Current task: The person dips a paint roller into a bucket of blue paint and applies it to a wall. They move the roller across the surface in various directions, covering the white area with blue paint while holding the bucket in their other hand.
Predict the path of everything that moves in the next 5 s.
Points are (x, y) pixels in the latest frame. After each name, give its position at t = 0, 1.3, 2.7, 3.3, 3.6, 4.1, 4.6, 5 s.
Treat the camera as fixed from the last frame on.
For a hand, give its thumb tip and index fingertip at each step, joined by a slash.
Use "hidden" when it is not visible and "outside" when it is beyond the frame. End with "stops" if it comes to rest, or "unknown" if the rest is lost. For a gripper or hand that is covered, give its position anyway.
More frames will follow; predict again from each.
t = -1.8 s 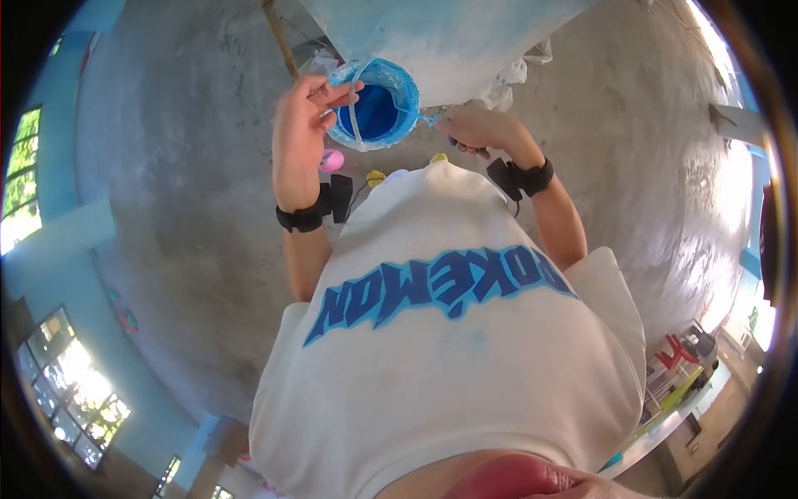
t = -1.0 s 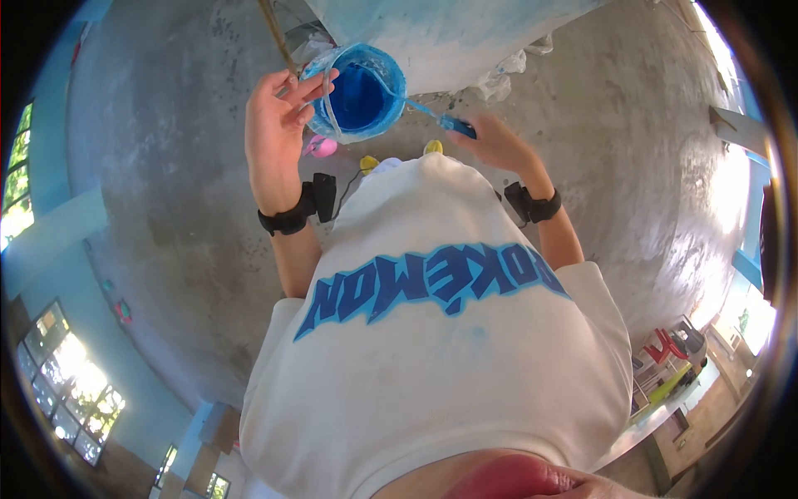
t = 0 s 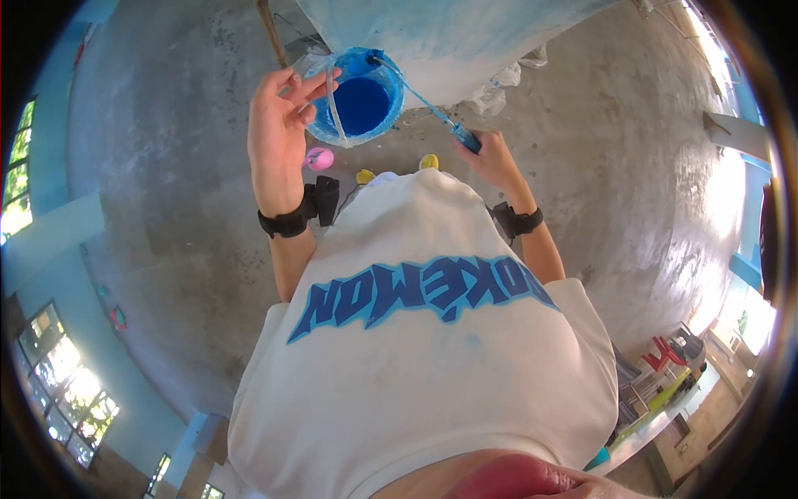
small bucket of blue paint: (355, 96) (358, 94) (362, 98) (367, 98) (374, 98) stops
blue paint roller: (420, 99) (413, 110) (422, 126) (420, 125) (425, 119) (425, 124) stops
left hand: (291, 71)/(298, 87) (295, 63)/(298, 81) (301, 61)/(305, 78) (304, 60)/(309, 79) (308, 58)/(313, 75) (312, 53)/(317, 73) (313, 57)/(317, 76) (321, 59)/(323, 81)
right hand: (462, 145)/(469, 148) (460, 154)/(468, 156) (469, 160)/(465, 183) (455, 180)/(469, 189) (460, 181)/(469, 191) (463, 184)/(476, 193) stops

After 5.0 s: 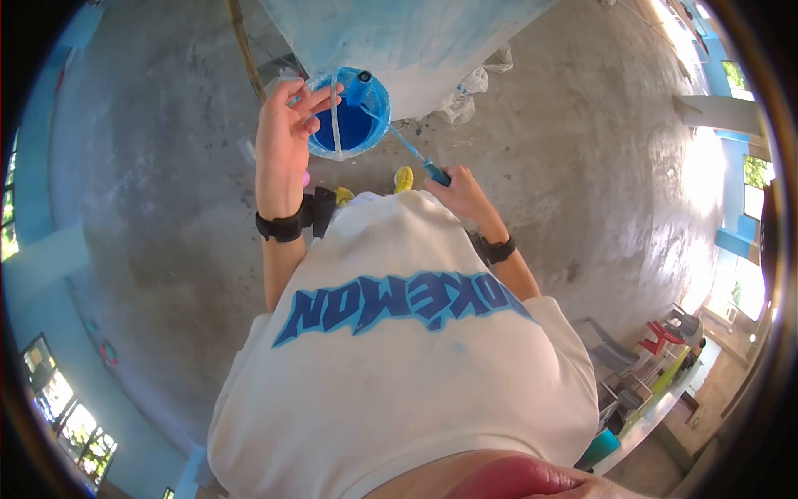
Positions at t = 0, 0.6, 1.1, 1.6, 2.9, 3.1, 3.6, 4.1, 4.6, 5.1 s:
left hand: (302, 82)/(305, 100) (303, 86)/(308, 103) (308, 86)/(313, 103) (310, 84)/(315, 100) (311, 83)/(315, 98) (311, 83)/(315, 98) (341, 92)/(324, 83) (341, 92)/(325, 77) stops

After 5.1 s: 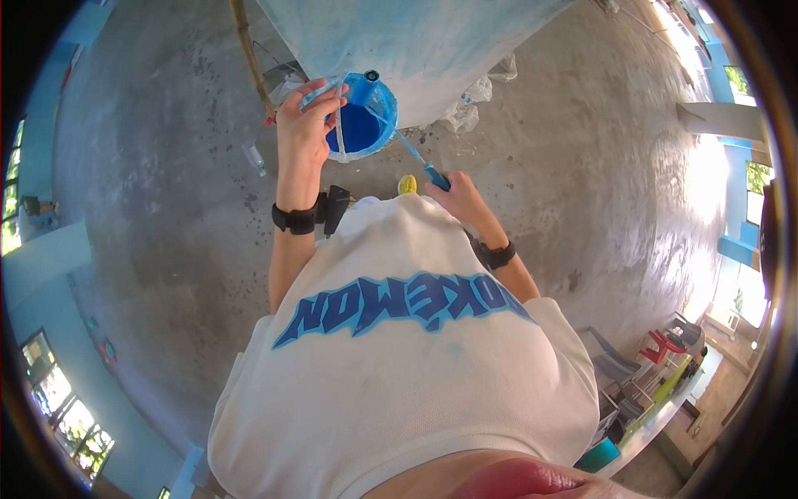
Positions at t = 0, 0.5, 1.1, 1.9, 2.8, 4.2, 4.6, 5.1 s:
small bucket of blue paint: (357, 116) (356, 118) (342, 119) (320, 119) (298, 132) stops
blue paint roller: (400, 136) (397, 140) (466, 28) outside (478, 49) (515, 50) (486, 87) (498, 56)
left hand: (339, 98)/(327, 83) (341, 101)/(328, 86) (323, 101)/(316, 93) (287, 108)/(284, 103) (259, 128)/(252, 124) (248, 125)/(249, 125) (249, 127)/(247, 127) (249, 129)/(243, 129)
right hand: (432, 187)/(440, 193) (434, 187)/(442, 194) (496, 109)/(510, 111) (525, 51)/(521, 66) (479, 97)/(477, 108) (513, 100)/(510, 108) (489, 121)/(486, 132) (498, 96)/(494, 103)

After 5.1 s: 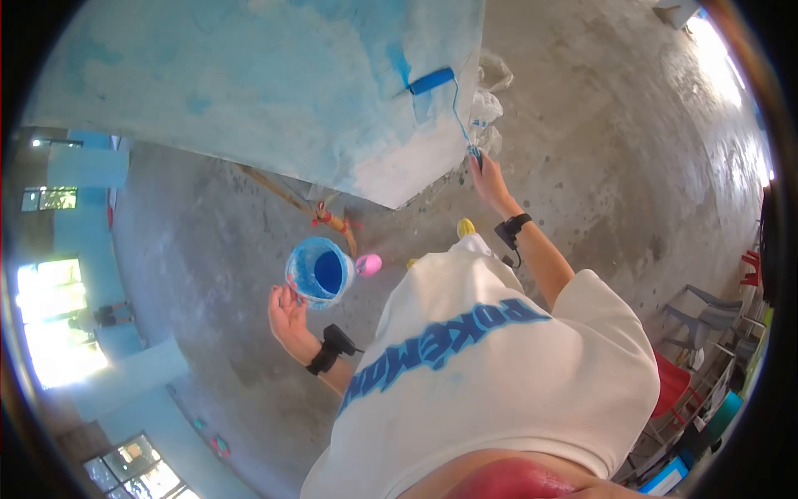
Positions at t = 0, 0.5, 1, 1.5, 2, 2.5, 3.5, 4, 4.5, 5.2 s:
small bucket of blue paint: (320, 272) (326, 271) (318, 273) (317, 276) (316, 272) (317, 275) (329, 266) (319, 272) (315, 276) (306, 282)
blue paint roller: (456, 115) (457, 42) (457, 134) (445, 58) (456, 75) (472, 50) (515, 90) (470, 100) (513, 5) (471, 91)
right hand: (475, 156)/(477, 163) (470, 105)/(469, 121) (475, 174)/(480, 184) (459, 115)/(461, 126) (475, 123)/(477, 134) (485, 107)/(483, 127) (508, 97)/(506, 110) (485, 145)/(487, 152) (521, 58)/(515, 86) (487, 134)/(488, 156)

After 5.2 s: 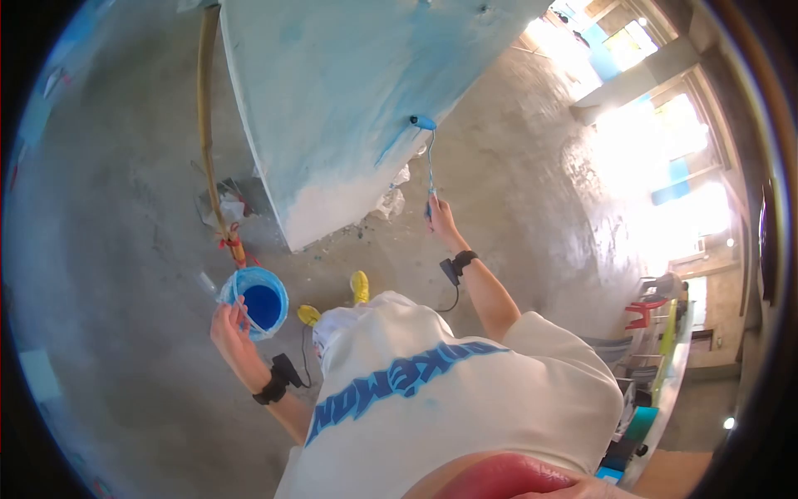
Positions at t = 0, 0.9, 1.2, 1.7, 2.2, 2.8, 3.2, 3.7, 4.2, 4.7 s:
small bucket of blue paint: (256, 302) (255, 316) (279, 303) (310, 269) (302, 279) (299, 295) (297, 305) (295, 306) (289, 316) (279, 314)
blue paint roller: (430, 156) (432, 157) (429, 165) (418, 188) (438, 144) (422, 166) (427, 152) (440, 133) (401, 196) (417, 179)
left hand: (225, 308)/(230, 300) (211, 330)/(214, 326) (229, 325)/(225, 318) (256, 297)/(244, 295) (258, 307)/(250, 308) (261, 329)/(254, 330) (256, 338)/(251, 335) (259, 347)/(253, 347) (251, 348)/(246, 348) (237, 347)/(234, 347)
right hand: (434, 193)/(430, 212) (438, 188)/(439, 196) (443, 201)/(445, 207) (428, 214)/(431, 221) (442, 177)/(440, 182) (431, 197)/(433, 203) (434, 186)/(437, 191) (446, 170)/(444, 175) (412, 212)/(419, 218) (432, 197)/(439, 210)

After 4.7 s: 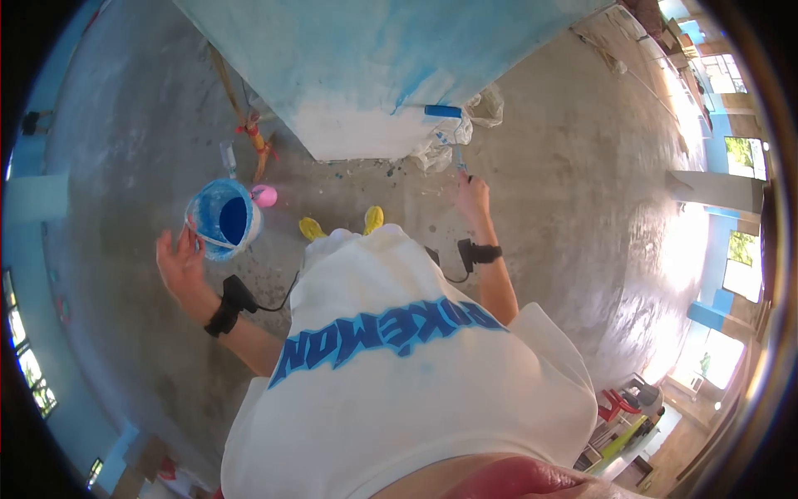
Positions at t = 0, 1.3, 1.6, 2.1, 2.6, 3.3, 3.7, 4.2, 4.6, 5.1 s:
small bucket of blue paint: (224, 218) (202, 211) (203, 204) (208, 207) (204, 209) (196, 232) (204, 227) (205, 220) (202, 237) (216, 243)
blue paint roller: (456, 141) (469, 126) (442, 135) (432, 143) (399, 176) (397, 151) (452, 125) (444, 142) (432, 159) (448, 139)
left hand: (166, 234)/(171, 232) (147, 223)/(154, 219) (145, 219)/(149, 215) (150, 218)/(154, 214) (144, 226)/(150, 220) (133, 262)/(137, 262) (148, 243)/(153, 243) (149, 245)/(156, 240) (141, 263)/(145, 262) (161, 268)/(166, 267)
right hand: (463, 169)/(467, 187) (476, 178)/(476, 203) (453, 179)/(453, 201) (440, 179)/(442, 198) (401, 176)/(405, 180) (403, 156)/(402, 159) (487, 155)/(476, 155) (470, 182)/(459, 183) (430, 158)/(428, 158) (461, 160)/(454, 167)

